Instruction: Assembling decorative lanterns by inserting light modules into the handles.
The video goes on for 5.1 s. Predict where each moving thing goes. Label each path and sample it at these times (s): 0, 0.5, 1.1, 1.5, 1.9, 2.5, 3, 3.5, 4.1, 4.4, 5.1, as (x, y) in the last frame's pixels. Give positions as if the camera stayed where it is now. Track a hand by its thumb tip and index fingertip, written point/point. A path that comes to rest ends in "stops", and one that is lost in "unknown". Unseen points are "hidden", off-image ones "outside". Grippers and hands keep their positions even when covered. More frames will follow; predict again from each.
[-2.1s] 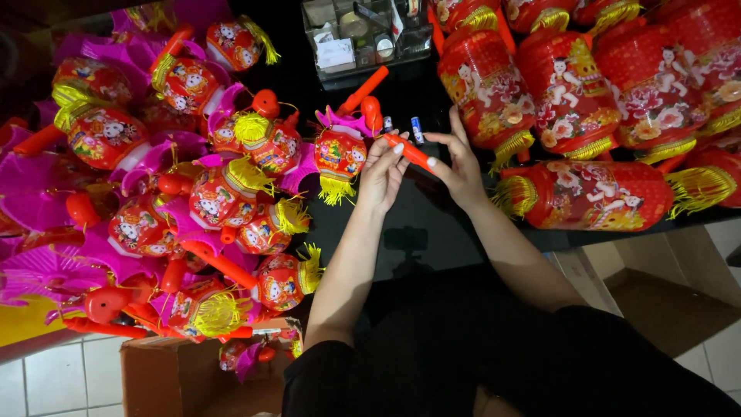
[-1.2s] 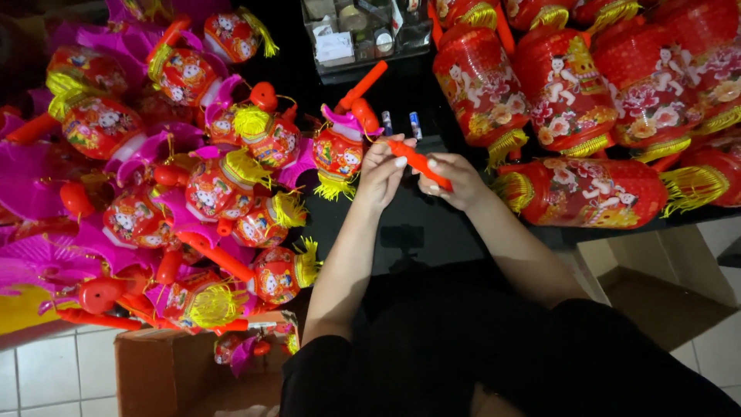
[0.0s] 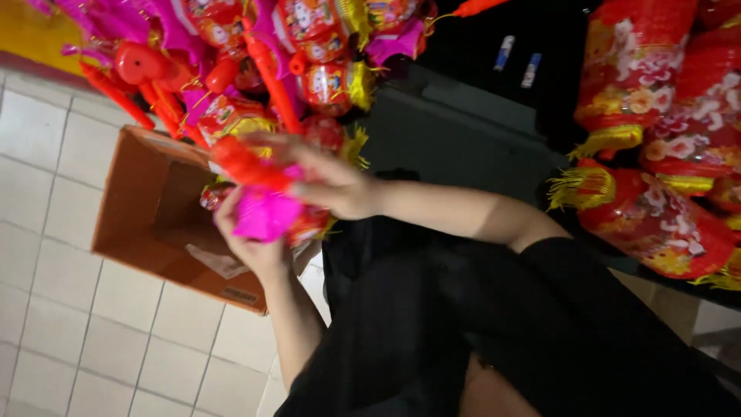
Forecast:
small red lantern with pink canopy: (281, 214) (276, 211) (311, 221) (322, 221) stops
small red lantern with pink canopy: (394, 14) (394, 14) (394, 14) (394, 14) (398, 1) (476, 70) (560, 145) (536, 153) (529, 145) (532, 131) (501, 89)
red tube lantern handle: (483, 5) (483, 5) (483, 5) (483, 5) (483, 5) hidden hidden hidden (430, 188) (409, 187) (495, 190)
left hand: (297, 212)/(240, 191) (273, 210)/(243, 215) (341, 230)/(340, 223) (344, 222)/(345, 214) (347, 226)/(344, 224) (498, 152)/(450, 74) (510, 180)/(516, 156) (525, 171)/(528, 147) (523, 136)/(529, 107) (511, 156)/(533, 129) (545, 150)/(530, 88)
right hand: (285, 194)/(262, 172) (306, 242)/(290, 207) (336, 230)/(338, 222) (363, 227)/(346, 214) (383, 41)/outside unknown

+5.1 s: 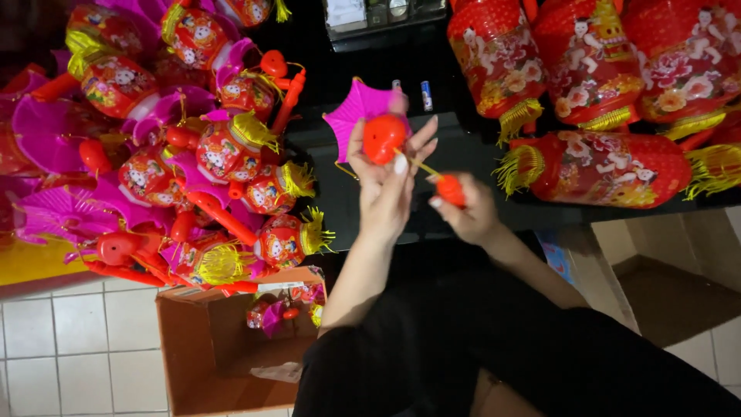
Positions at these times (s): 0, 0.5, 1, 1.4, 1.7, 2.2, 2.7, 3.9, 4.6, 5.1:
small red lantern with pink canopy: (368, 125) (429, 206) (374, 133) (365, 121) (372, 125) (379, 133) (378, 130) (373, 124) (383, 124) (398, 154)
red tube lantern handle: (450, 191) (501, 162) (445, 74) (425, 94) (422, 99) (422, 99) (421, 104) (421, 104) (414, 109) (431, 121)
left hand: (402, 162)/(367, 122) (386, 184)/(366, 123) (344, 139)/(378, 115) (334, 117)/(358, 104) (349, 124)/(364, 110) (359, 129)/(371, 113) (358, 124)/(372, 111) (347, 117)/(364, 104) (389, 151)/(374, 107) (370, 197)/(366, 119)
right hand: (430, 204)/(438, 185) (469, 171)/(469, 147) (429, 80)/(426, 68) (436, 80)/(407, 79) (432, 82)/(408, 87) (429, 84)/(408, 93) (424, 90)/(403, 94) (423, 92)/(405, 95) (412, 109)/(406, 96) (450, 158)/(433, 137)

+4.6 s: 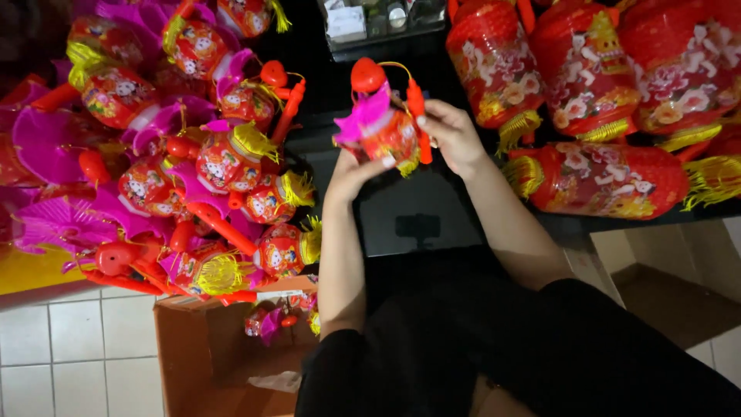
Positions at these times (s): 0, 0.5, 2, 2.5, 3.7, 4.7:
small red lantern with pink canopy: (388, 134) (402, 166) (358, 134) (346, 139) (323, 135) (323, 134)
red tube lantern handle: (419, 120) (436, 134) (440, 125) (429, 137) (413, 127) (416, 122)
left hand: (393, 161)/(379, 118) (375, 209)/(372, 131) (430, 116)/(428, 103) (414, 113)/(425, 102) (388, 118)/(390, 102) (388, 115)/(391, 99)
right hand: (417, 120)/(411, 107) (454, 171)/(438, 150) (440, 111)/(431, 122) (427, 123)/(423, 137) (431, 129)/(425, 143) (439, 124)/(431, 131)

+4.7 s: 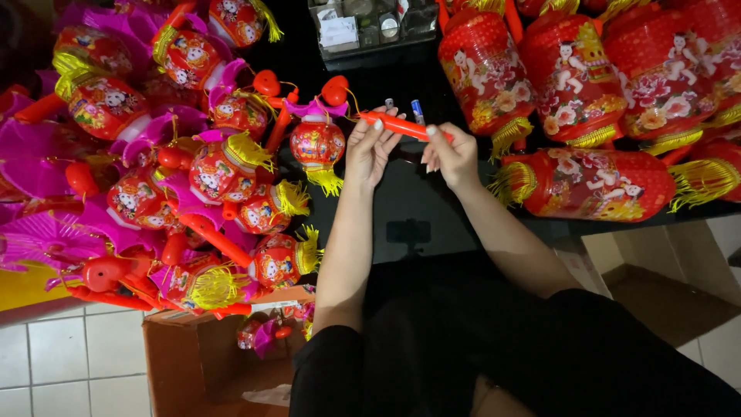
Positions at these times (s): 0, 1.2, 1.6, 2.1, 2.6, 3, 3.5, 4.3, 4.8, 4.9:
red tube lantern handle: (409, 129) (410, 128) (395, 123) (375, 121) (390, 125) (397, 129) (400, 132) (375, 128) (389, 128) (394, 129)
blue and white battery: (418, 112) (418, 112) (418, 112) (424, 104) (430, 95) (414, 101) (417, 107) hidden hidden hidden
blue and white battery: (389, 104) (389, 104) (389, 104) (389, 104) (389, 104) (389, 104) (389, 104) (396, 112) (419, 94) (422, 96)
left hand: (381, 123)/(384, 107) (374, 118)/(377, 106) (393, 123)/(384, 119) (366, 113)/(365, 118) (386, 116)/(382, 123) (397, 120)/(387, 129) (397, 126)/(385, 136) (369, 116)/(370, 124) (387, 121)/(381, 130) (393, 121)/(384, 132)
right hand: (432, 130)/(424, 137) (423, 136)/(421, 125) (407, 144)/(401, 124) (408, 117)/(409, 87) (427, 100)/(439, 76) (426, 98)/(432, 80) (423, 103)/(421, 95) (401, 123)/(397, 111) (419, 101)/(421, 75) (422, 101)/(428, 80)

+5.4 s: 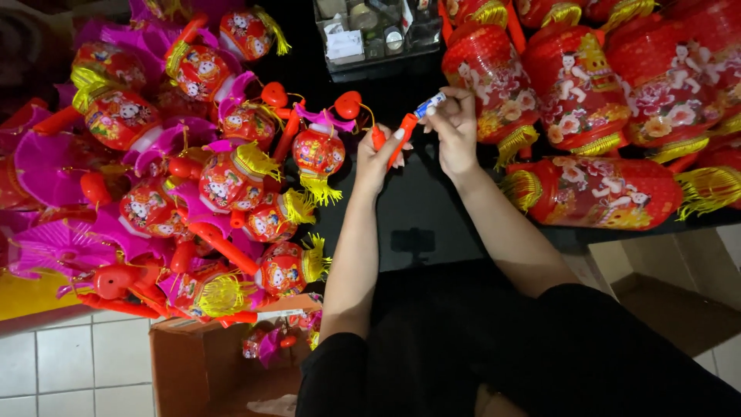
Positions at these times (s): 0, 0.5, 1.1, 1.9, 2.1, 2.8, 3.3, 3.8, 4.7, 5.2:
blue and white battery: (430, 105) (426, 109) (405, 105) hidden hidden hidden hidden hidden hidden hidden
left hand: (402, 133)/(393, 143) (404, 135)/(393, 144) (379, 128)/(383, 127) (370, 121)/(372, 117) (372, 123)/(372, 115) (376, 123)/(375, 112) (381, 125)/(376, 110) (379, 123)/(379, 115) (384, 123)/(383, 111) (385, 124)/(386, 110)
right hand: (431, 109)/(446, 92) (425, 111)/(440, 97) (397, 132)/(396, 121) (390, 146)/(389, 131) (391, 145)/(390, 129) (392, 142)/(390, 129) (394, 141)/(392, 127) (395, 139)/(393, 125) (393, 147)/(398, 133) (404, 126)/(396, 137)

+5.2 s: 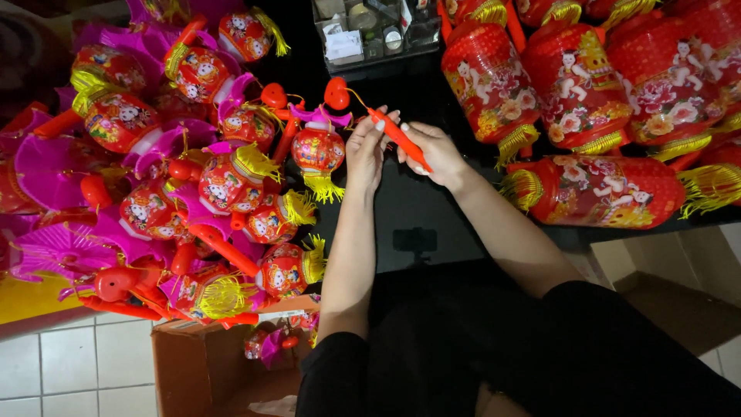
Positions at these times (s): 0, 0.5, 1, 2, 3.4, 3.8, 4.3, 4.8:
small red lantern with pink canopy: (317, 151) (316, 151) (316, 150) (318, 150) (318, 147) (318, 147) (319, 147) (330, 138)
red tube lantern handle: (404, 142) (395, 145) (398, 141) (402, 146) (408, 148) (409, 150) (406, 150) (416, 128)
left hand: (384, 124)/(384, 109) (379, 122)/(380, 114) (382, 123)/(382, 108) (379, 123)/(379, 110) (386, 129)/(385, 110) (389, 131)/(392, 115) (382, 131)/(389, 109) (395, 129)/(403, 114)
right hand: (403, 126)/(395, 137) (390, 142)/(389, 137) (392, 143)/(397, 131) (397, 135)/(390, 133) (403, 130)/(392, 142) (402, 131)/(397, 149) (403, 131)/(397, 150) (421, 112)/(406, 131)

